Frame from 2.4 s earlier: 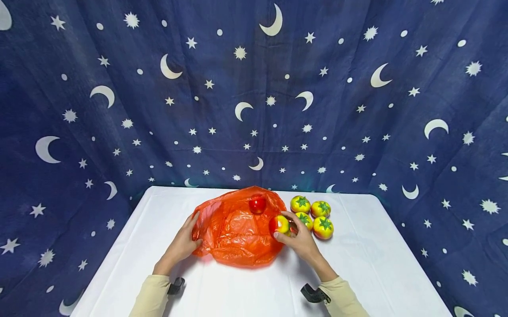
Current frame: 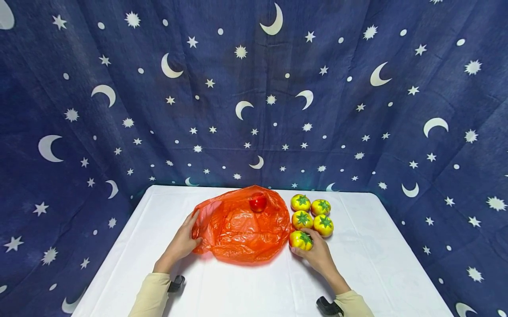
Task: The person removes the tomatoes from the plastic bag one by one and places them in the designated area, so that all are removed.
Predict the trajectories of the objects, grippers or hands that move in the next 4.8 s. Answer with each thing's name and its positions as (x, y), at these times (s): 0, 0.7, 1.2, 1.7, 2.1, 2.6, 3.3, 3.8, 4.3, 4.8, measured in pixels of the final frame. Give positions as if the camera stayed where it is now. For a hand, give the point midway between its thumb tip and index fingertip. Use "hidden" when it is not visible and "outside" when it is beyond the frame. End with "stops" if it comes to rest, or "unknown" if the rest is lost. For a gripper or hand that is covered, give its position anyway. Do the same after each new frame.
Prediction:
right hand: (299, 241) (298, 239) (300, 239) (303, 236) (298, 228) (285, 219) (264, 215) (257, 207) (257, 203) (256, 202)

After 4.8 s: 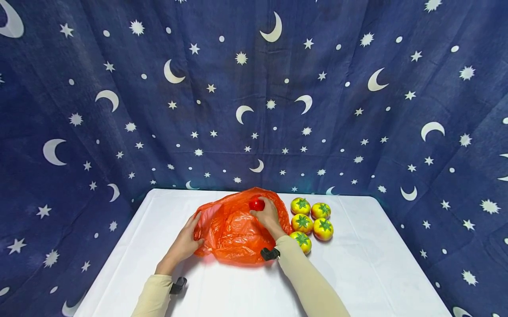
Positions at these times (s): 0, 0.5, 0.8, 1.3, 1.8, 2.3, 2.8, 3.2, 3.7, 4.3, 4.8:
yellow-red tomato: (257, 204) (256, 203) (256, 202) (255, 204) (251, 208) (249, 209) (247, 210) (248, 210) (249, 212) (252, 213) (257, 216)
right hand: (256, 205) (257, 204) (257, 202) (257, 203) (253, 206) (250, 208) (249, 209) (248, 209) (250, 211) (251, 211) (256, 216)

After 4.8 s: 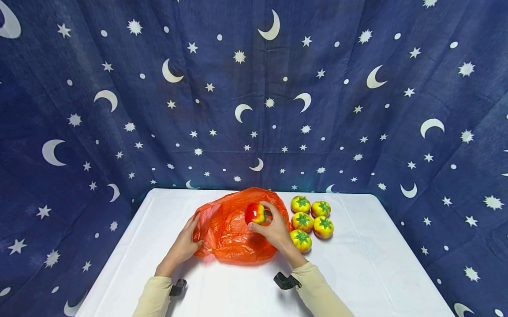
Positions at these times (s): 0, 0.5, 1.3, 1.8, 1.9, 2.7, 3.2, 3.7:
yellow-red tomato: (256, 215) (265, 218) (279, 224) (291, 228) (295, 229) (313, 233) (322, 240) (324, 243)
right hand: (256, 214) (264, 216) (278, 224) (288, 227) (290, 228) (312, 232) (322, 238) (326, 243)

